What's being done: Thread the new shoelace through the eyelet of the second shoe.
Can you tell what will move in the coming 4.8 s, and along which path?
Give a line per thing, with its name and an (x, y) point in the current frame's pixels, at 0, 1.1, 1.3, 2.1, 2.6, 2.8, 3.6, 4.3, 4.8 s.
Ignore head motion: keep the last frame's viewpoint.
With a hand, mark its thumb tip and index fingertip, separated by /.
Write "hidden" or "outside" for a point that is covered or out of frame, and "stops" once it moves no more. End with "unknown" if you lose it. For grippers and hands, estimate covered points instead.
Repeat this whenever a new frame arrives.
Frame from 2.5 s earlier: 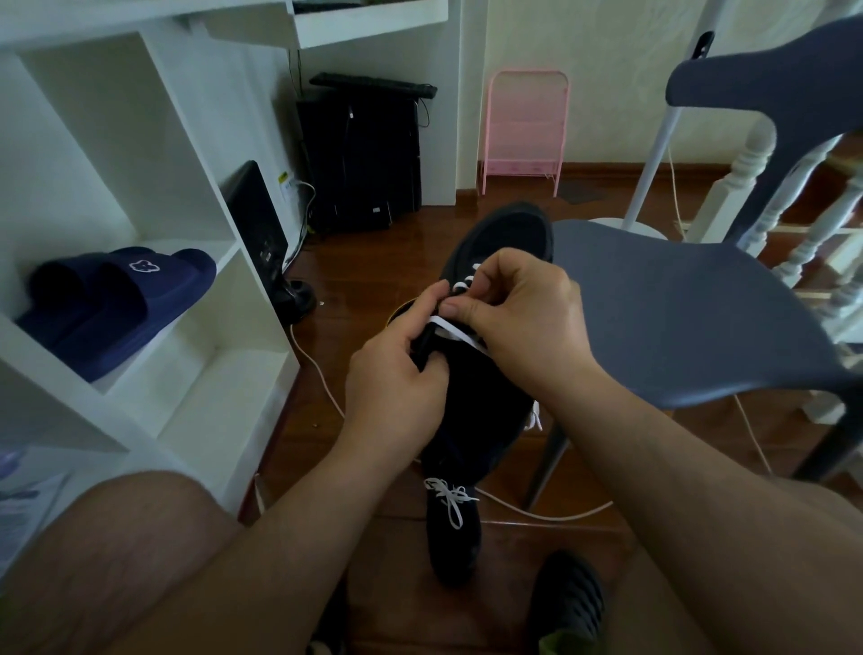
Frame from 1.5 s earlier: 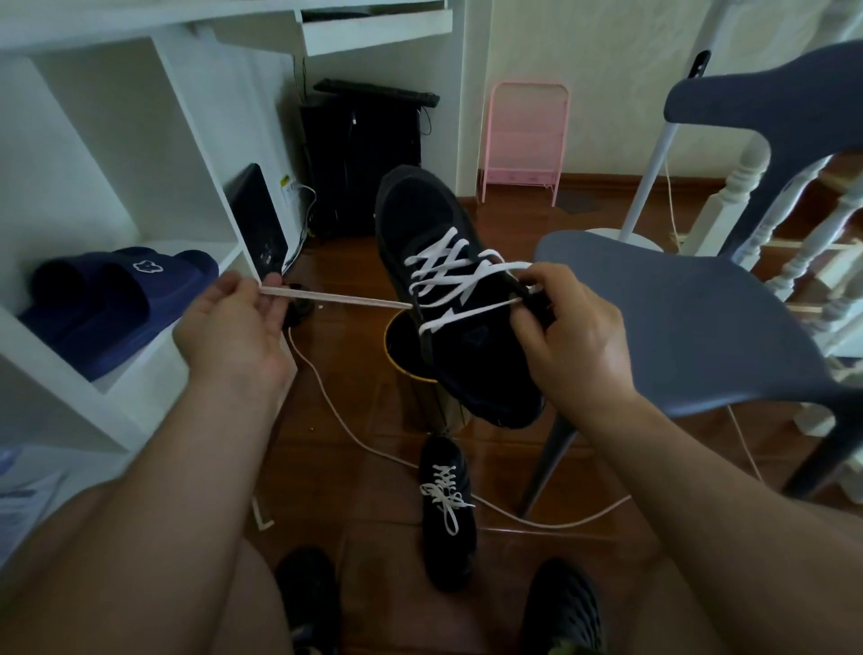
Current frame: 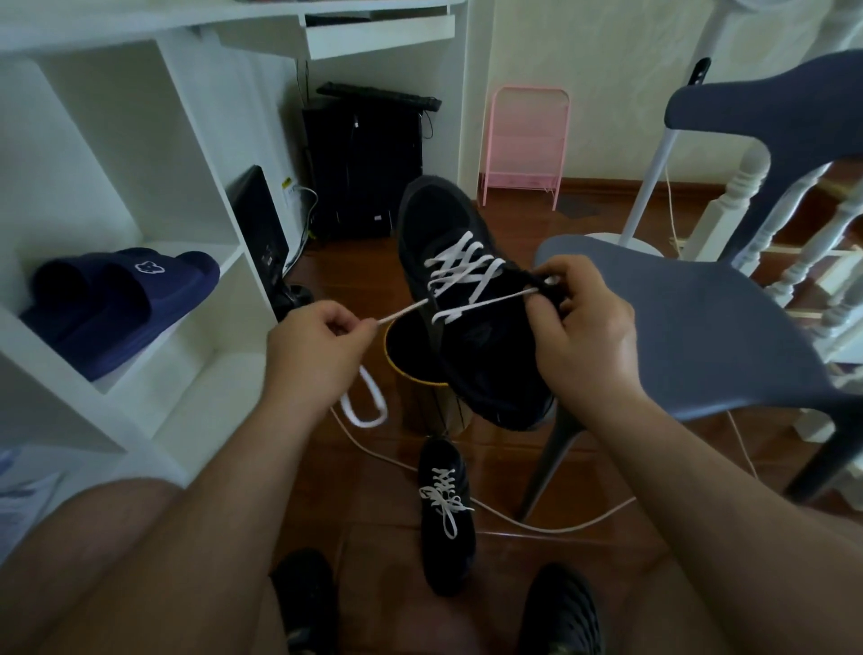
black sneaker: (472, 304) (455, 364) (455, 368) (444, 355) (436, 339) (437, 335) (441, 357) (436, 374) (442, 380)
white shoelace: (456, 281) (442, 313) (450, 313) (439, 312) (426, 299) (427, 293) (420, 300) (447, 330) (449, 332)
left hand: (375, 314)/(367, 335) (448, 382)/(433, 333) (456, 376)/(429, 312) (416, 312)/(430, 306) (432, 325)/(436, 321) (427, 316)/(433, 310) (438, 323)/(447, 306) (435, 312)/(443, 279) (451, 322)/(428, 302)
right hand: (536, 290)/(534, 273) (486, 330)/(466, 328) (480, 331)/(463, 314) (500, 335)/(479, 329) (491, 320)/(477, 319) (494, 314)/(479, 316) (479, 328)/(462, 325) (472, 342)/(469, 329) (467, 330)/(469, 319)

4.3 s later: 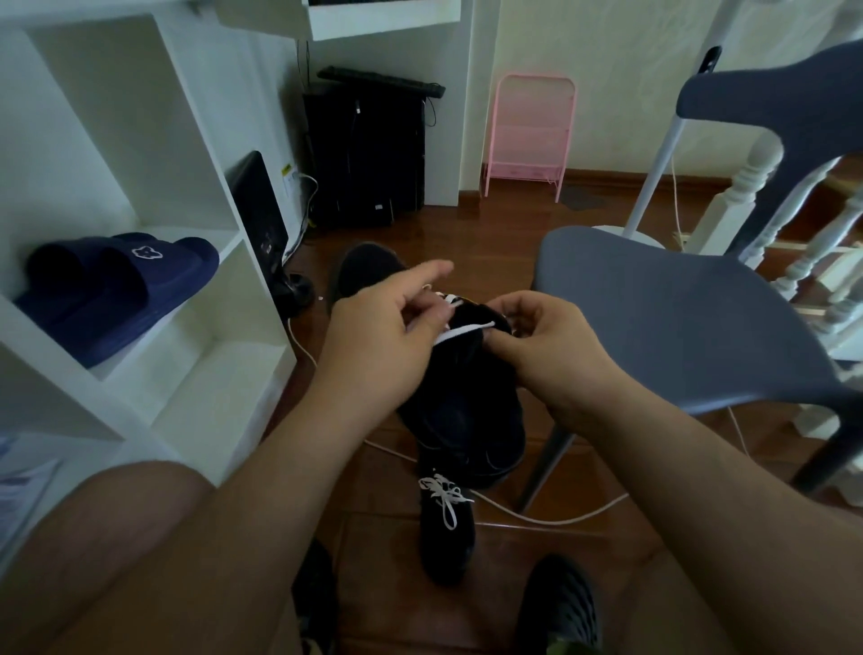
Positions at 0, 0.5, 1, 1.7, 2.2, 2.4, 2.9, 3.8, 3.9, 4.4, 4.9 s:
black sneaker: (442, 365) (450, 371) (454, 371) (456, 325) (449, 310) (430, 310) (426, 316) (433, 338) (440, 359) (454, 413) (462, 414)
white shoelace: (456, 320) (458, 321) (450, 321) (452, 277) (450, 277) (441, 277) (444, 292) (457, 307) (465, 323) (471, 333) (450, 343)
left hand: (443, 301)/(452, 268) (461, 312)/(437, 291) (455, 312)/(430, 292) (444, 334)/(404, 334) (394, 307)/(384, 317) (375, 309)/(366, 316) (366, 307)/(363, 308) (388, 307)/(387, 300) (395, 315)/(395, 310) (439, 343)/(439, 341) (449, 363)/(442, 335)
right hand: (479, 333)/(477, 319) (476, 320)/(478, 309) (464, 328)/(462, 285) (497, 304)/(501, 283) (500, 293)/(495, 305) (589, 243)/(573, 241) (529, 351)/(522, 359) (537, 317)/(544, 335) (553, 294)/(550, 313) (452, 332)/(438, 333) (452, 336)/(445, 336)

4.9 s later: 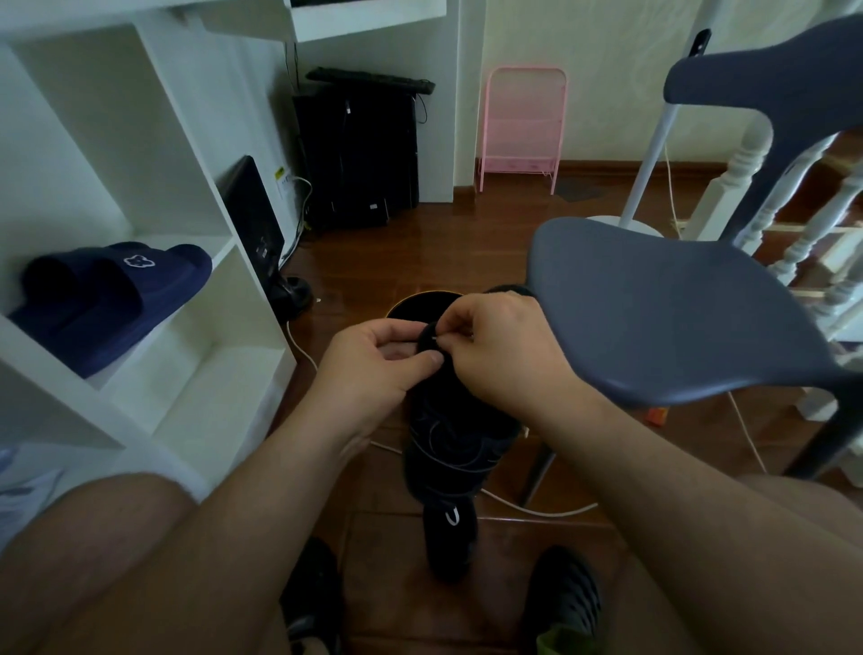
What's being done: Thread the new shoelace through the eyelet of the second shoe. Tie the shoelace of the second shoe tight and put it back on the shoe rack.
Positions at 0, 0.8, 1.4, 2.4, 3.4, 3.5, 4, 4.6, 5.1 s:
black sneaker: (453, 409) (428, 322) (429, 303) (433, 292) (312, 433) (323, 429) (345, 436) (346, 422) (346, 422)
white shoelace: (438, 339) (436, 279) (433, 276) (434, 272) (332, 406) (340, 426) (359, 475) stops
left hand: (437, 359)/(430, 331) (394, 318)/(384, 290) (383, 322)/(394, 322) (345, 317)/(359, 321) (288, 439)/(285, 438) (304, 459)/(301, 448) (334, 491)/(321, 516) (345, 457)/(355, 452) (345, 456)/(347, 460)
right hand: (440, 332)/(433, 332) (463, 327)/(511, 353) (491, 311)/(497, 327) (501, 301)/(503, 315) (405, 354)/(380, 384) (401, 385)/(384, 409) (420, 456)/(419, 463) (375, 445)/(369, 446) (386, 457)/(381, 457)

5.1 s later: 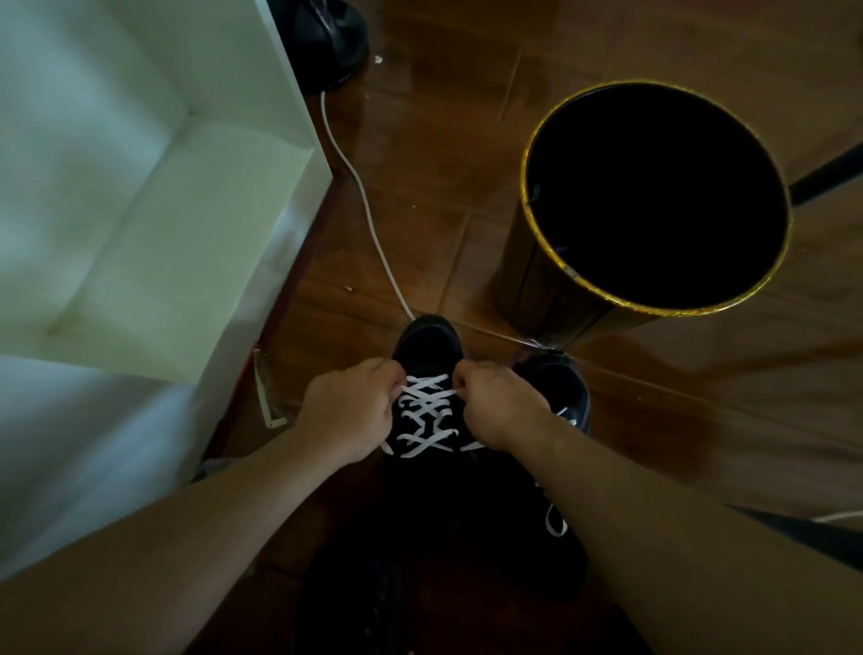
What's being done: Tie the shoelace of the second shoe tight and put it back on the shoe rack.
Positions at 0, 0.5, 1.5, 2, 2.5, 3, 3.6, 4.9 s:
white shoelace: (427, 412) (431, 414) (424, 421) (433, 433) (440, 426) (440, 426) (428, 437) (418, 422)
left hand: (398, 381)/(401, 383) (405, 402)/(405, 392) (401, 403)/(394, 402) (416, 407)/(411, 408) (429, 425)/(430, 417) (421, 435)/(409, 435) (417, 449)/(411, 441) (377, 422)/(382, 412)
right hand: (464, 394)/(455, 391) (459, 401)/(453, 400) (452, 413)/(439, 416) (451, 407)/(447, 402) (456, 425)/(443, 417) (471, 431)/(461, 429) (459, 419)/(454, 429) (436, 428)/(444, 395)

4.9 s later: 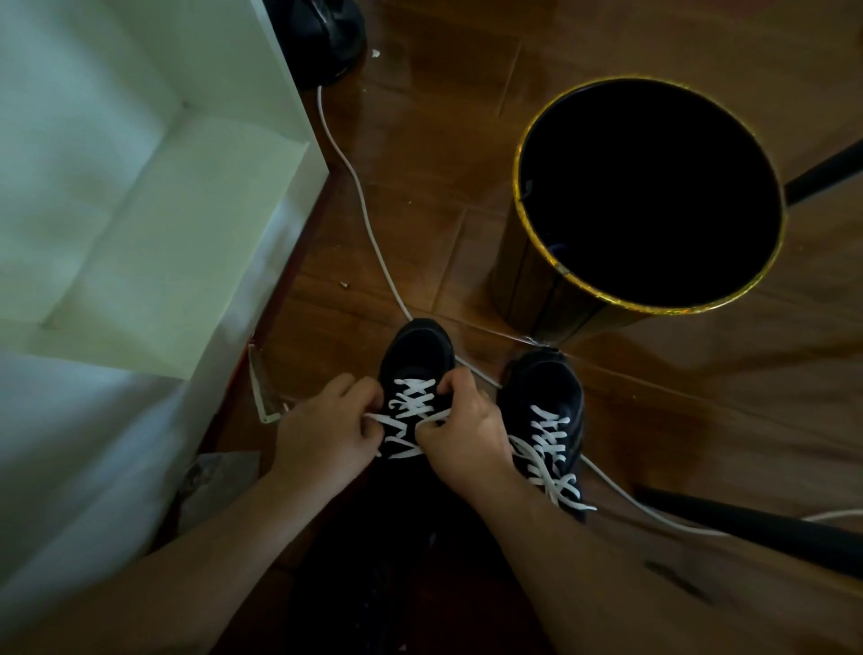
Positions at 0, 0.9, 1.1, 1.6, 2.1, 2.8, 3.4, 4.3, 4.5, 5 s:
white shoelace: (410, 419) (413, 414) (407, 415) (405, 421) (414, 409) (421, 423) (423, 426) stops
left hand: (370, 418)/(374, 408) (391, 413)/(374, 433) (396, 438)/(388, 432) (382, 433)/(396, 402) (393, 440)/(391, 428) (384, 438)/(378, 441) (376, 421)/(367, 426) (393, 428)/(401, 429) (357, 414)/(366, 428) (365, 414)/(374, 429)
right hand: (428, 425)/(436, 391) (452, 415)/(456, 404) (421, 428)/(425, 428) (432, 426)/(425, 413) (428, 426)/(425, 414) (451, 420)/(448, 420) (462, 441)/(451, 430) (459, 430)/(458, 438) (491, 420)/(486, 433) (482, 422)/(478, 438)

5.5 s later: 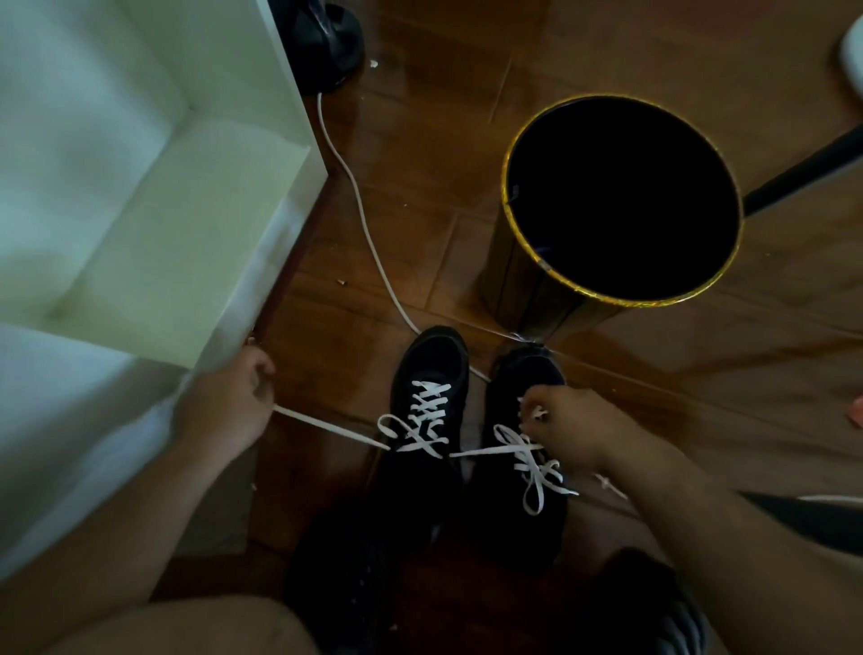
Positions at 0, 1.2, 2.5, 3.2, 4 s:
white shoelace: (422, 425) (417, 413) (408, 404) (416, 399) (421, 409)
left hand: (270, 382)/(275, 376) (370, 435)/(379, 430) (406, 402)/(419, 422) (331, 321)/(337, 352) (365, 404)/(382, 405)
right hand: (522, 417)/(521, 419) (482, 418)/(458, 426) (429, 423)/(415, 414) (430, 414)/(432, 415) (465, 399)/(462, 428)

